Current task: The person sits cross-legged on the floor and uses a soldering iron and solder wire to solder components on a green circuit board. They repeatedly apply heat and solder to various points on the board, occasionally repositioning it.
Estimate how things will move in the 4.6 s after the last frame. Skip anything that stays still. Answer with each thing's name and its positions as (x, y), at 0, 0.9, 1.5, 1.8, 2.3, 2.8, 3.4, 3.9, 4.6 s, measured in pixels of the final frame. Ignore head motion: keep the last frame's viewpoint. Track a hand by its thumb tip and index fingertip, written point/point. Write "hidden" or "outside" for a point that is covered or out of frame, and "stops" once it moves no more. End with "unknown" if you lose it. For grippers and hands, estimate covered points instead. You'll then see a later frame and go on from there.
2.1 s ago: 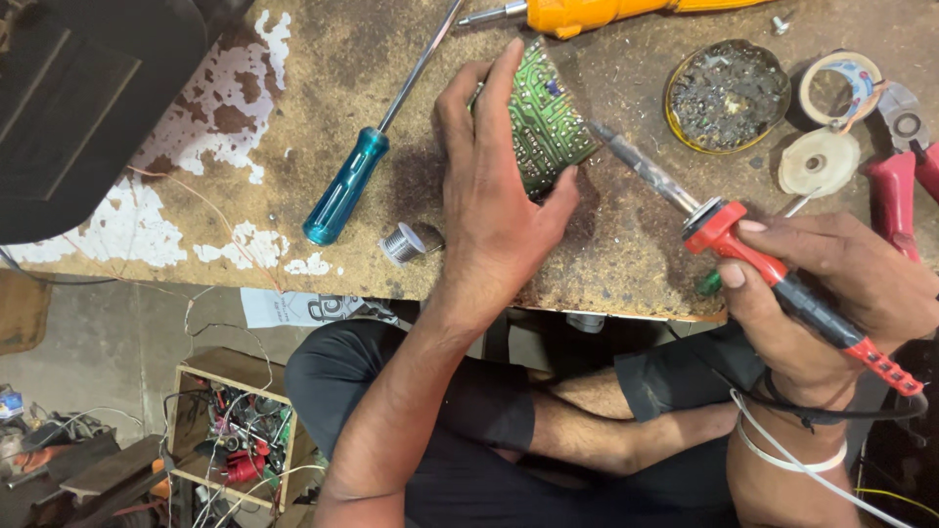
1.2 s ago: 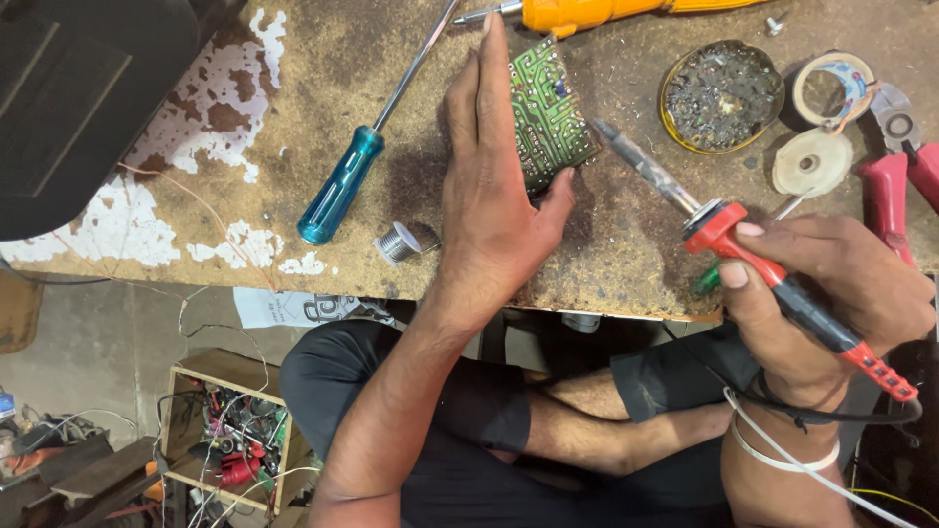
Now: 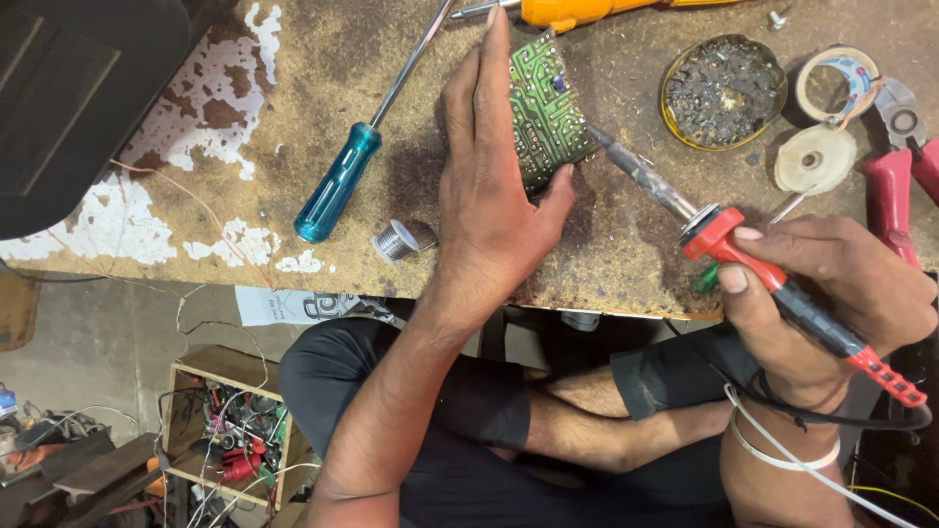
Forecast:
red and black soldering iron: (739, 254) (716, 259) (719, 263) (707, 253) (730, 268) (730, 260) (730, 270) (710, 272) (741, 261)
right hand: (727, 261)/(757, 242) (703, 258)/(733, 237) (696, 262)/(730, 240) (685, 260)/(714, 237) (712, 263)/(742, 246) (709, 261)/(740, 242) (710, 265)/(740, 251) (688, 268)/(715, 249) (728, 264)/(753, 249)

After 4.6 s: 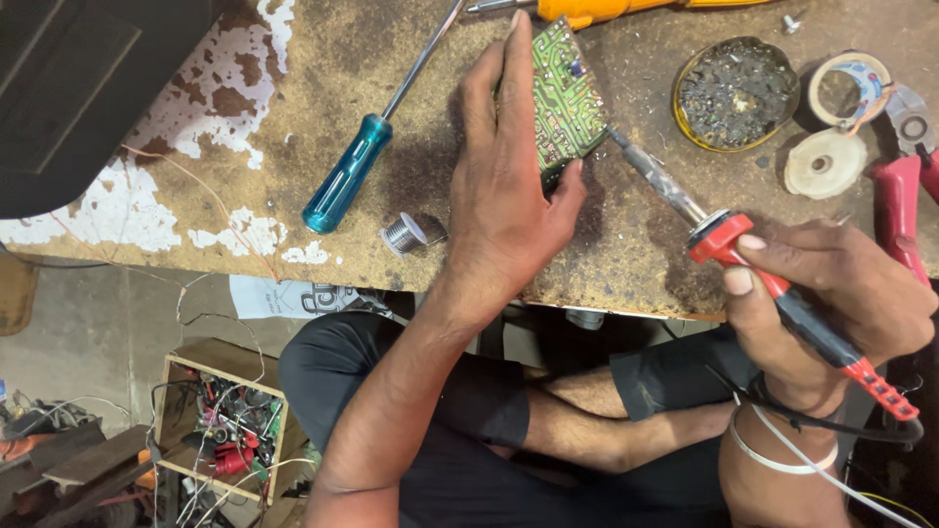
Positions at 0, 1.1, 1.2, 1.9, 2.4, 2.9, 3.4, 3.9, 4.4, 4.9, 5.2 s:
right hand: (734, 265)/(759, 252) (731, 267)/(755, 247) (731, 272)/(753, 249) (734, 259)/(758, 238) (722, 262)/(758, 240) (725, 252)/(762, 237) (722, 255)/(758, 240) (722, 254)/(759, 239) (716, 257)/(757, 241) stops

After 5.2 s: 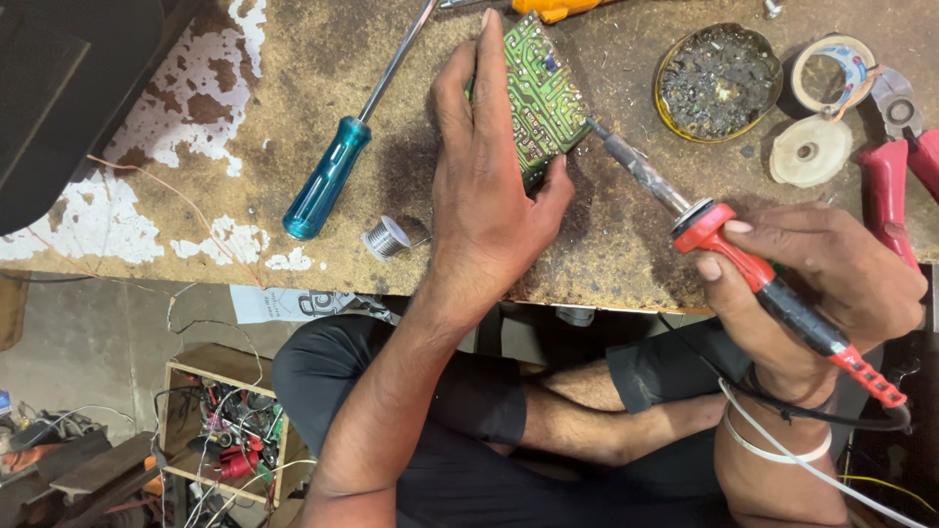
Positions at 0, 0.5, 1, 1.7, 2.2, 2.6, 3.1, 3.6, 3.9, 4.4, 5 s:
green circuit board: (538, 92) (538, 93) (542, 94) (543, 95) (543, 95) (542, 95) (543, 98) (540, 101) (541, 104) (537, 114) (559, 117)
red and black soldering iron: (732, 252) (733, 253) (734, 253) (729, 256) (729, 255) (727, 254) (725, 253) (721, 252) (753, 243) (787, 215) (782, 210)
left hand: (562, 156)/(483, 39) (560, 154)/(482, 38) (564, 159)/(484, 38) (565, 161)/(484, 35) (567, 158)/(486, 37) (566, 159)/(484, 37) (567, 158)/(487, 32) (563, 161)/(486, 19) (571, 164)/(480, 14) (580, 164)/(460, 21) (587, 172)/(494, 29)
right hand: (699, 249)/(743, 227) (702, 250)/(743, 228) (698, 247)/(741, 228) (694, 251)/(738, 231) (693, 253)/(736, 228) (690, 250)/(733, 230) (690, 248)/(733, 224) (692, 251)/(731, 227) (726, 238)/(764, 230) (764, 213)/(799, 207) (755, 205)/(800, 196)

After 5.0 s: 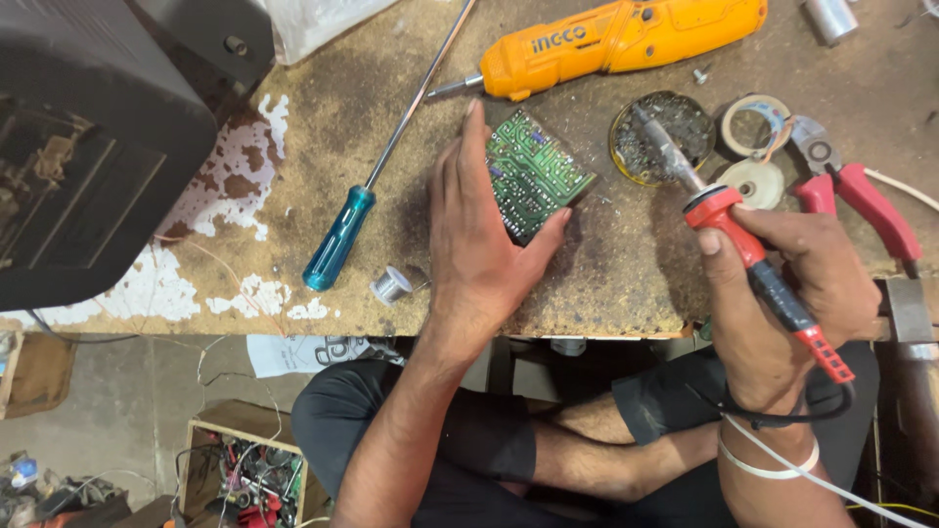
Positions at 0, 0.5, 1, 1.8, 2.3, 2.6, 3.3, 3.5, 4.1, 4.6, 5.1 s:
red and black soldering iron: (735, 238) (724, 232) (728, 230) (752, 256) (750, 263) (746, 263) (728, 270) (729, 267) (695, 289) (715, 282) (737, 283)
left hand: (564, 216)/(469, 110) (570, 217)/(477, 126) (574, 223)/(484, 115) (568, 219)/(493, 114) (560, 218)/(462, 110) stops
right hand: (712, 235)/(749, 225) (696, 231)/(736, 220) (697, 229)/(735, 218) (732, 247)/(755, 250) (739, 259)/(762, 264) (730, 261)/(754, 260) (708, 266)/(727, 253) (707, 270)/(719, 249) (667, 286)/(692, 267) (681, 277)/(703, 260) (713, 279)/(741, 269)

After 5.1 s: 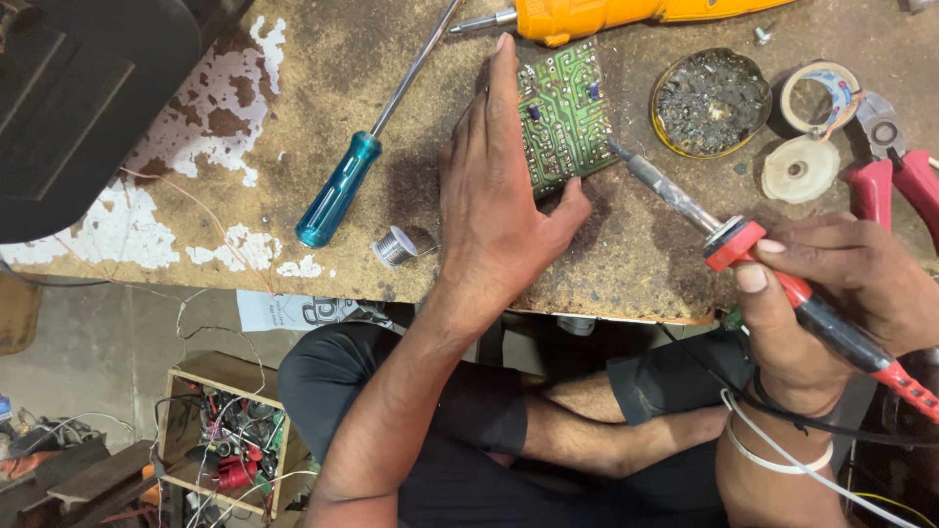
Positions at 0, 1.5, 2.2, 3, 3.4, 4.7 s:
red and black soldering iron: (766, 270) (739, 280) (751, 277) (757, 279) (752, 277) (732, 279)
right hand: (740, 264)/(772, 256) (714, 263)/(745, 261) (725, 257)/(757, 255) (736, 254)/(766, 260) (730, 255)/(758, 256) (706, 262)/(735, 250)

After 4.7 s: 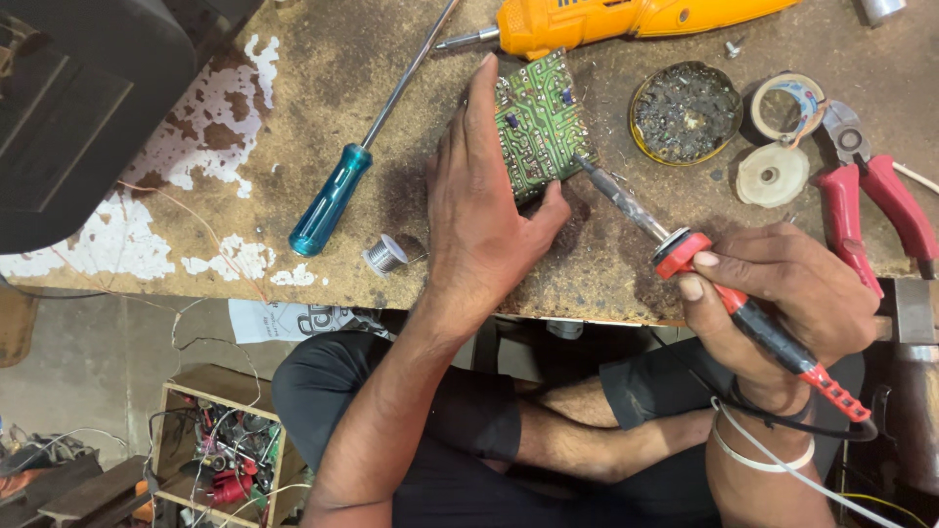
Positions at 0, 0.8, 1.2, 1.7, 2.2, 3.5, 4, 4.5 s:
red and black soldering iron: (710, 280) (714, 278) (701, 287) (786, 252) (765, 230) (749, 259) (722, 272) (739, 266)
right hand: (686, 264)/(712, 253) (686, 259)/(715, 248) (669, 282)/(699, 268) (760, 241)/(781, 243) (742, 222)/(774, 221) (729, 252)/(758, 245) (691, 262)/(722, 257) (711, 260)/(738, 251)

